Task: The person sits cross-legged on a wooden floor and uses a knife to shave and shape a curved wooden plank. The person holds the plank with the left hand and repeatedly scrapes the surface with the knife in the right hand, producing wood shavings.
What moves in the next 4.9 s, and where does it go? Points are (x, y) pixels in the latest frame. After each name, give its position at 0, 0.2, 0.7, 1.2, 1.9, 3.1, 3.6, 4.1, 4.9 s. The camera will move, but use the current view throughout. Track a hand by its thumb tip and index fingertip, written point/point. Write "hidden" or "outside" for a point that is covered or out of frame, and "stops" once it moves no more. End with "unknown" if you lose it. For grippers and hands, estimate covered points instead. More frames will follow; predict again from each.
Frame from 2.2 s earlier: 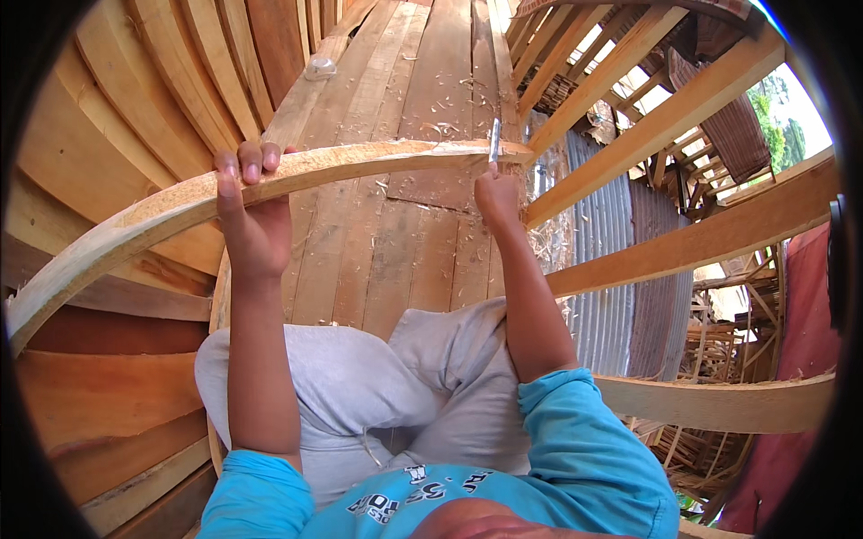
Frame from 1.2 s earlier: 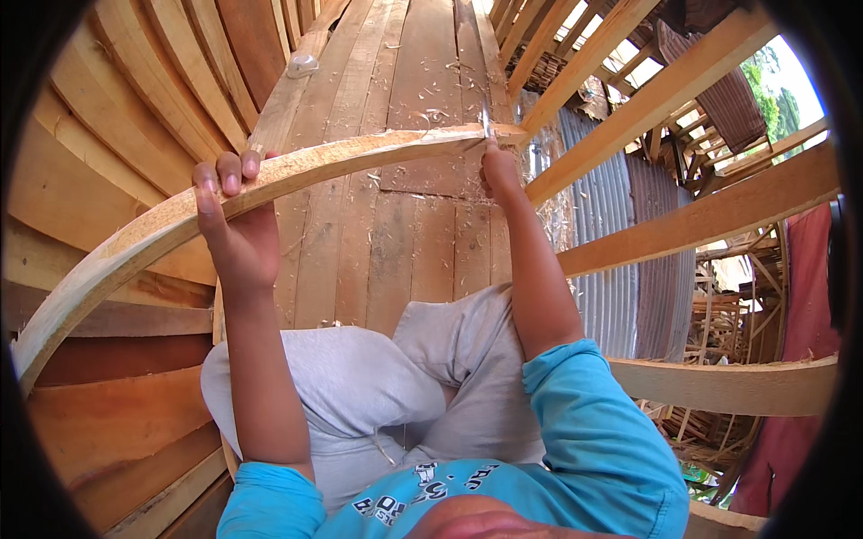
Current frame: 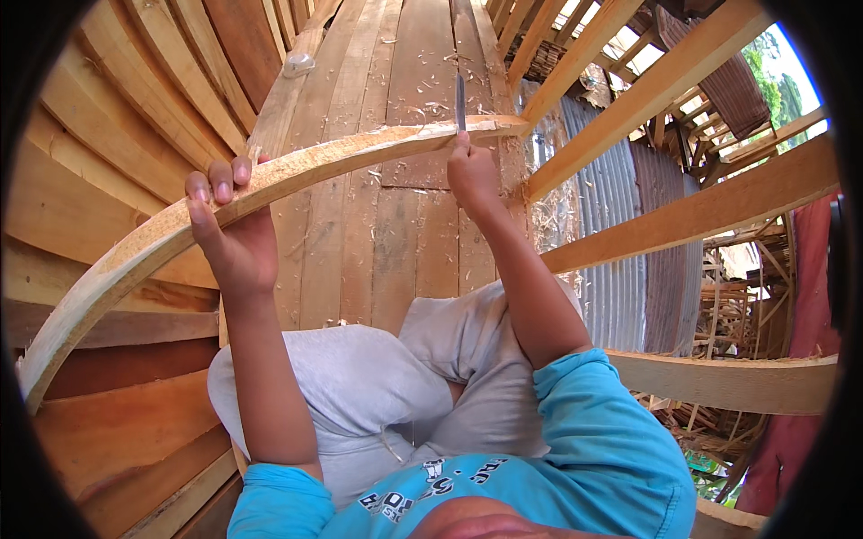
knife: (461, 112) (482, 112) (468, 107) (457, 104) (466, 108) (452, 116) (467, 117) (425, 104) (409, 111)
right hand: (469, 129)/(461, 162) (477, 128)/(467, 158) (476, 116)/(482, 145) (471, 113)/(485, 142) (484, 121)/(487, 142) (467, 149)/(472, 149) (479, 142)/(482, 163) (438, 128)/(439, 154) (431, 127)/(440, 153)

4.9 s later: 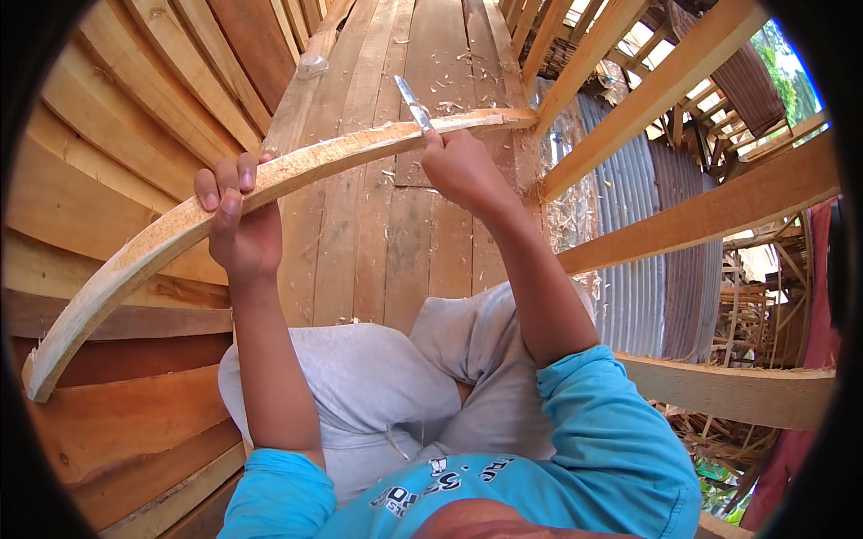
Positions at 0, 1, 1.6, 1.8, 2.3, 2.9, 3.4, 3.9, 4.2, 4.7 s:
curved wooden plank: (290, 171) (283, 166) (255, 179) (258, 178) (273, 182) (258, 198) (273, 197) (278, 230) (294, 217) (281, 201)
knife: (418, 113) (455, 110) (363, 131) (369, 132) (490, 114) (473, 122) (431, 127) (385, 149) (467, 129) (391, 146)
left hand: (234, 196)/(214, 212) (229, 182)/(212, 198) (172, 227)/(181, 224) (172, 209)/(184, 219) (208, 219)/(211, 222) (169, 261)/(167, 261) (189, 247)/(190, 246) (220, 279)/(219, 273) (243, 264)/(239, 260) (183, 254)/(188, 254)
right hand: (440, 129)/(450, 156) (470, 133)/(474, 155) (405, 138)/(414, 181) (409, 132)/(412, 166) (510, 130)/(507, 145) (500, 135)/(501, 156) (455, 135)/(464, 173) (431, 161)/(434, 197) (495, 144)/(489, 168) (436, 154)/(437, 188)

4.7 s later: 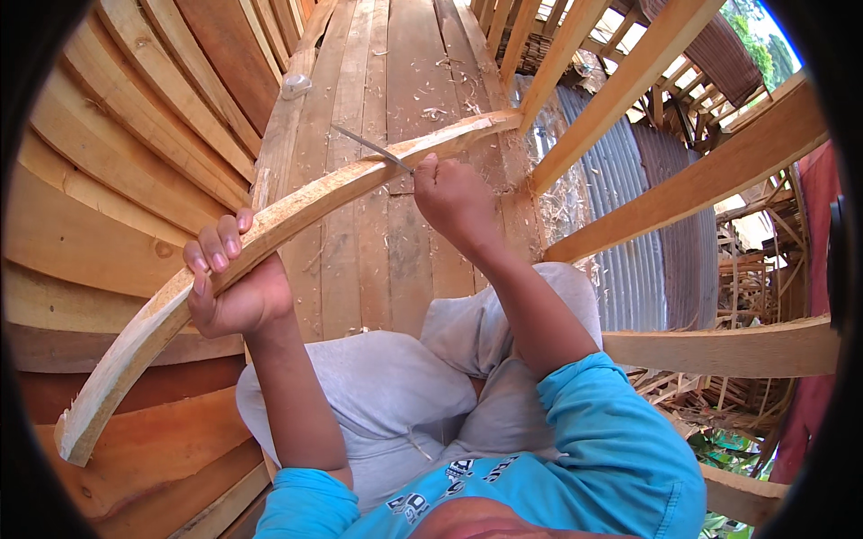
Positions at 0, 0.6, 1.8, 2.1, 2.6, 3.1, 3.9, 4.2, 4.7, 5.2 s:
knife: (386, 155) (386, 152) (407, 137) (380, 148) (373, 154) (392, 141) (473, 124) (391, 145) (410, 135) (407, 134)
left hand: (198, 272)/(202, 273) (213, 256)/(216, 261) (212, 255)/(217, 263) (211, 263)/(217, 271) (213, 264)/(217, 268) (223, 255)/(223, 250) (224, 252)/(224, 251) stops
right hand: (430, 159)/(433, 191) (424, 151)/(428, 176) (435, 140)/(441, 164) (419, 154)/(425, 179) (421, 150)/(427, 172) (419, 152)/(432, 177) (494, 136)/(490, 154) (429, 150)/(433, 174) (444, 138)/(443, 163) (442, 134)/(443, 160)

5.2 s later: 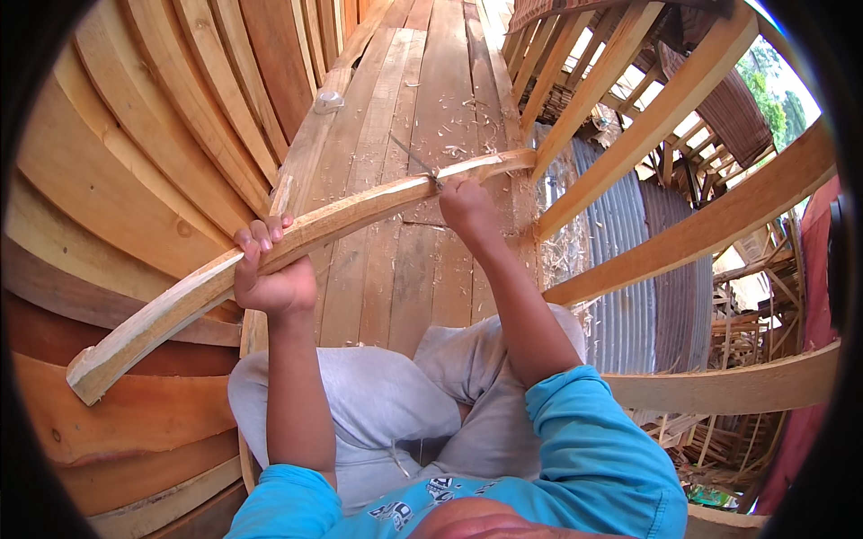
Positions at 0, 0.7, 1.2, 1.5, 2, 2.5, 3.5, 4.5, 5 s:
knife: (426, 168) (393, 182) (396, 181) (504, 160) (505, 164) (458, 214) (395, 243) (393, 244) (412, 251)
right hand: (458, 173)/(455, 197) (430, 189)/(430, 216) (430, 188)/(434, 213) (508, 181)/(511, 194) (522, 188)/(522, 191) (472, 223)/(479, 228) (405, 236)/(403, 230) (401, 240)/(402, 236) (428, 216)/(426, 213)

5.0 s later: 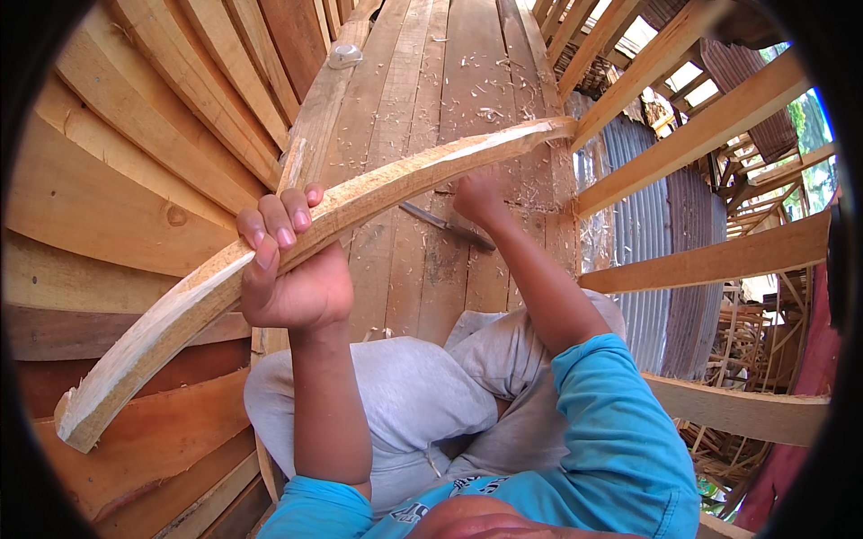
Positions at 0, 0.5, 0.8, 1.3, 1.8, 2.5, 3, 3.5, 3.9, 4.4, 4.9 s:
knife: (444, 225) (441, 225) (458, 183) (445, 181) (489, 174) (517, 164) (553, 160) (573, 185) (522, 188) (534, 192) (552, 221)
left hand: (264, 253)/(256, 244) (259, 241)/(254, 238) (263, 234)/(259, 229) (264, 229)/(262, 223) (262, 228)/(258, 223) (260, 222)/(259, 227) (255, 229)/(252, 229) (260, 222)/(260, 224) (249, 220)/(254, 229) (260, 212)/(258, 216) (262, 207)/(261, 209)
right hand: (463, 187)/(460, 183) (461, 237)/(467, 233) (463, 203)/(468, 201) (449, 208)/(452, 189) (488, 200)/(489, 188) (524, 186)/(521, 164) (534, 183)/(551, 173) (556, 195)/(571, 197) (545, 207)/(544, 208) (543, 230)/(542, 223) (528, 246)/(540, 228)

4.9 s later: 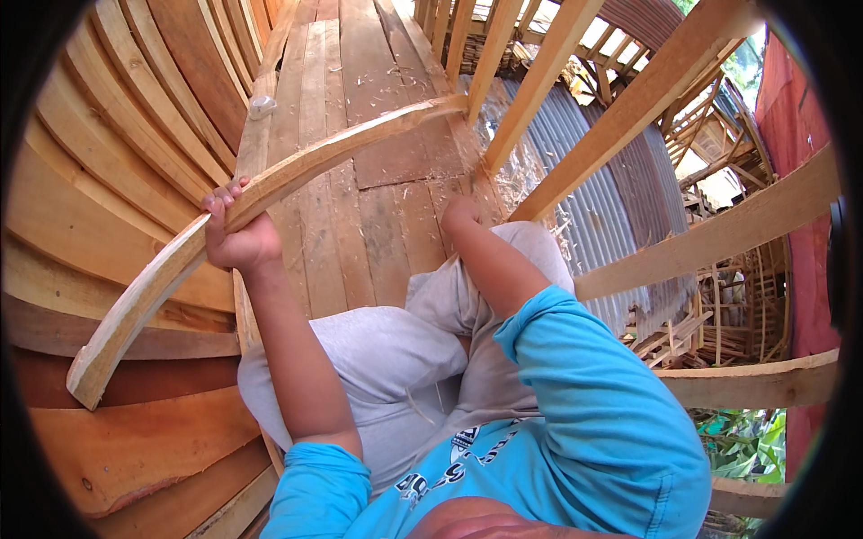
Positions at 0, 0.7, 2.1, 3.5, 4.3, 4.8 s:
knife: (471, 185) (412, 172) (466, 177) hidden hidden hidden
left hand: (215, 205)/(215, 210) (211, 207)/(210, 213) (200, 215)/(201, 220) (221, 195)/(220, 201) (204, 208)/(207, 214) (201, 211)/(204, 219)
right hand: (455, 212)/(462, 194) (416, 211)/(414, 206) (454, 219)/(462, 206) (468, 226)/(477, 217) (408, 248)/(408, 244) (411, 241)/(408, 237)

